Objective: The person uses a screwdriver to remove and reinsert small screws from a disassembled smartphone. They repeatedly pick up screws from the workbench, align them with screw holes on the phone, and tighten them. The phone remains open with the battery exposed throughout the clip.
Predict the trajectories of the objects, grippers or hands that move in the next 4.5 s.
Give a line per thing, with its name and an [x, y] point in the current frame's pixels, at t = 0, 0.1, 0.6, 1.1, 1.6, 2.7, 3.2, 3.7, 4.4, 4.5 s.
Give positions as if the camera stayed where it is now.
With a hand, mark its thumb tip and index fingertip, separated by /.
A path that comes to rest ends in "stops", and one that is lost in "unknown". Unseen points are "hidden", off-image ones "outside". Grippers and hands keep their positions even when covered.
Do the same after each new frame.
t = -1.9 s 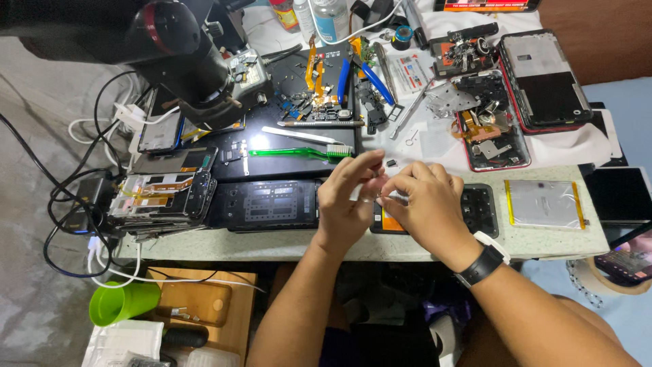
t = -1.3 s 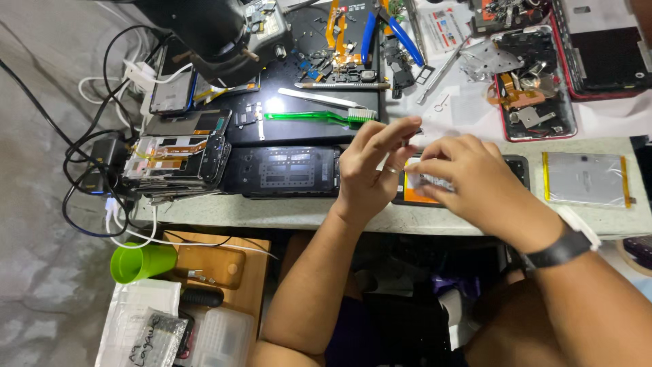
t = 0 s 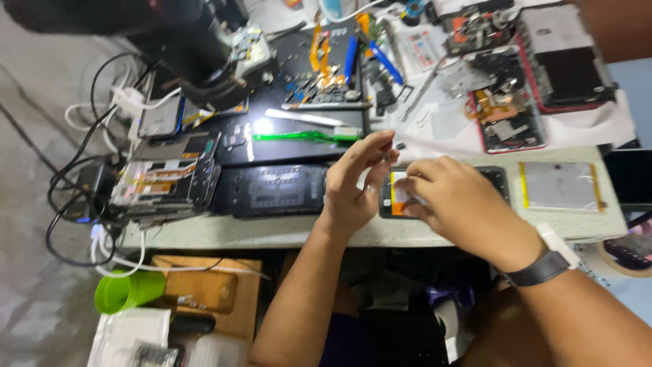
silver precision screwdriver with red cap: [386, 159] [389, 161] [388, 161] [393, 160] [347, 156] [397, 88] [402, 89] stops
left hand: [390, 162]/[388, 133] [395, 166]/[391, 138] [391, 163]/[392, 135] [392, 167]/[393, 134] [360, 158]/[321, 142] [399, 91]/[366, 54] [405, 92]/[372, 54] [424, 104]/[390, 58] stops
right hand: [404, 215]/[402, 190] [405, 212]/[400, 186] [404, 214]/[398, 191] [409, 214]/[401, 189] [403, 219]/[390, 190] [449, 123]/[443, 117] [449, 124]/[448, 117] [441, 125]/[449, 120] [439, 118]/[448, 117] [437, 118]/[448, 117]

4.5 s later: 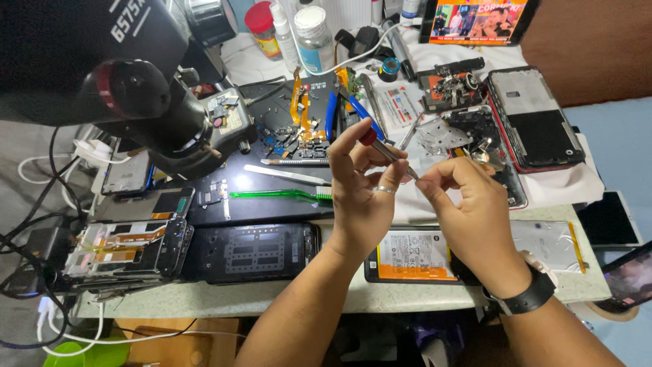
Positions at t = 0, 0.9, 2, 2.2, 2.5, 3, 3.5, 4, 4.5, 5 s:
silver precision screwdriver with red cap: [388, 154] [386, 153] [372, 155] [374, 156] [379, 158] [381, 156] [371, 147] [338, 196] [349, 223] [355, 226]
left hand: [403, 164]/[367, 124] [398, 158]/[356, 123] [389, 163]/[335, 138] [392, 162]/[338, 138] [398, 167]/[346, 139] [399, 165]/[352, 136] [391, 155]/[336, 126] [352, 202]/[314, 182] [359, 225]/[342, 201] [363, 226]/[349, 201]
right hand: [418, 182]/[429, 180] [428, 178]/[434, 173] [438, 171]/[428, 169] [438, 173]/[427, 170] [435, 172]/[427, 171] [433, 171]/[425, 172] [438, 172]/[423, 164] [387, 301]/[382, 261] [388, 328]/[376, 272] [389, 329]/[376, 276]

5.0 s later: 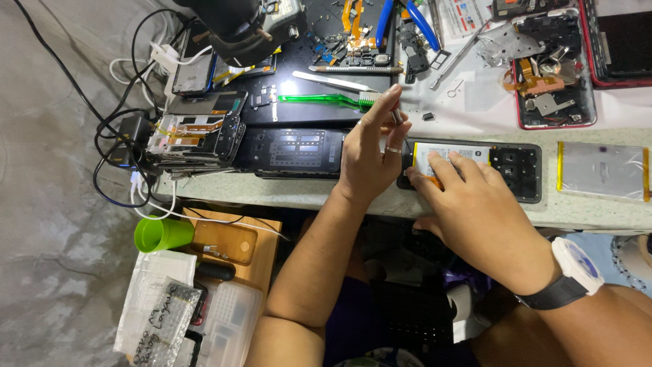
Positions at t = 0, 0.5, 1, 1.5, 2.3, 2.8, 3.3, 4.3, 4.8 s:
silver precision screwdriver with red cap: [398, 120] [404, 116] [421, 108] [414, 107] [414, 109] hidden hidden [410, 109] [348, 89]
left hand: [407, 123]/[394, 89] [411, 123]/[404, 89] [431, 111]/[434, 69] [412, 111]/[417, 82] [411, 115]/[422, 81] [413, 114]/[428, 79] [407, 120]/[423, 87] [416, 120]/[420, 84] [318, 82]/[311, 62]
right hand: [420, 228]/[414, 175] [425, 185]/[429, 159] [415, 141]/[418, 134] [410, 141]/[419, 134] [412, 142]/[414, 131] [413, 144]/[417, 133] [411, 143]/[417, 131] [414, 142]/[421, 133] [404, 150]/[411, 139]

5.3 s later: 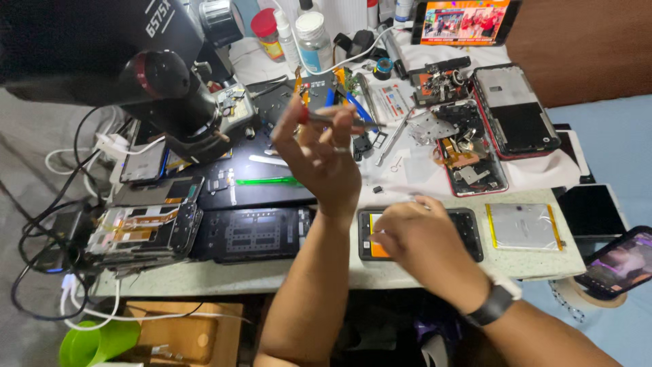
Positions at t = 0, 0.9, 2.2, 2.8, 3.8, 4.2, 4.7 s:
silver precision screwdriver with red cap: [338, 120] [376, 143] [374, 152] [366, 163] [398, 188] [400, 189] [399, 156]
left hand: [347, 118]/[297, 99] [386, 137]/[374, 120] [379, 138]/[365, 120] [364, 137]/[347, 120] [402, 204]/[370, 184] [405, 204]/[370, 186] [413, 164]/[363, 142]
right hand: [375, 241]/[381, 229] [434, 93]/[434, 92] [428, 89]/[431, 87] [458, 175]/[471, 165] [453, 189]/[443, 156] [454, 187]/[445, 157] [455, 167]/[458, 146]

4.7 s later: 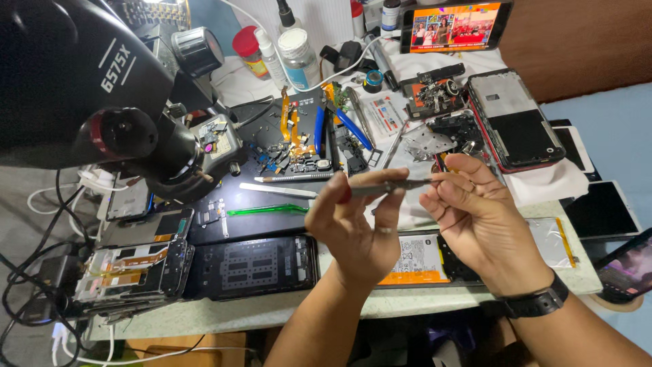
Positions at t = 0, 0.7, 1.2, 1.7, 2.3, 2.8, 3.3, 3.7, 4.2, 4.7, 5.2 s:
silver precision screwdriver with red cap: [385, 188] [373, 172] [336, 214] [335, 255] [346, 255] [352, 256] [361, 259] [365, 258] [357, 253] [360, 257] [358, 246]
left hand: [402, 191]/[343, 177] [387, 180]/[328, 158] [343, 215]/[294, 192] [342, 255]/[319, 248] [353, 256]/[338, 246] [354, 254]/[340, 244] [365, 256]/[355, 247] [378, 254]/[368, 236] [358, 243]/[351, 227] [364, 245]/[358, 231] [362, 241]/[356, 221]
right hand: [449, 184]/[451, 161] [453, 174]/[447, 157] [407, 221]/[401, 209] [389, 280]/[373, 246] [390, 281]/[371, 246] [377, 265]/[366, 249] [374, 259]/[368, 251] [366, 261]/[368, 252] stops

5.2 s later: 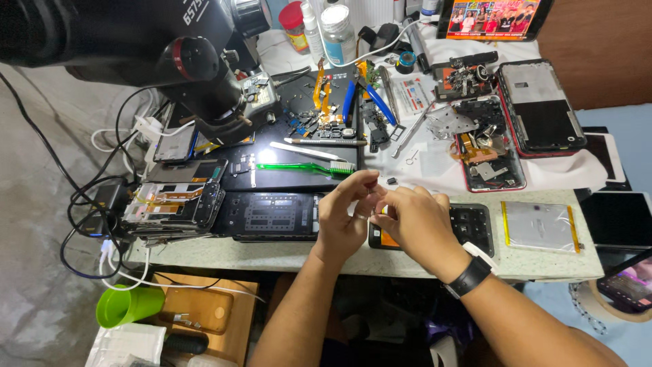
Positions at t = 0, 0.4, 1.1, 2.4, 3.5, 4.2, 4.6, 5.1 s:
silver precision screwdriver with red cap: [373, 194] [373, 197] [376, 194] [380, 199] hidden [368, 109] stops
left hand: [377, 192]/[373, 170] [378, 194]/[375, 173] [377, 193]/[375, 172] [382, 201]/[379, 181] [418, 138]/[408, 125] [381, 110]/[345, 92] stops
right hand: [376, 220]/[380, 211] [378, 219]/[379, 203] [380, 220]/[385, 213] [382, 221]/[381, 201] [491, 77]/[503, 76] [492, 76]/[490, 69] [510, 69]/[505, 67] [489, 75]/[484, 75]

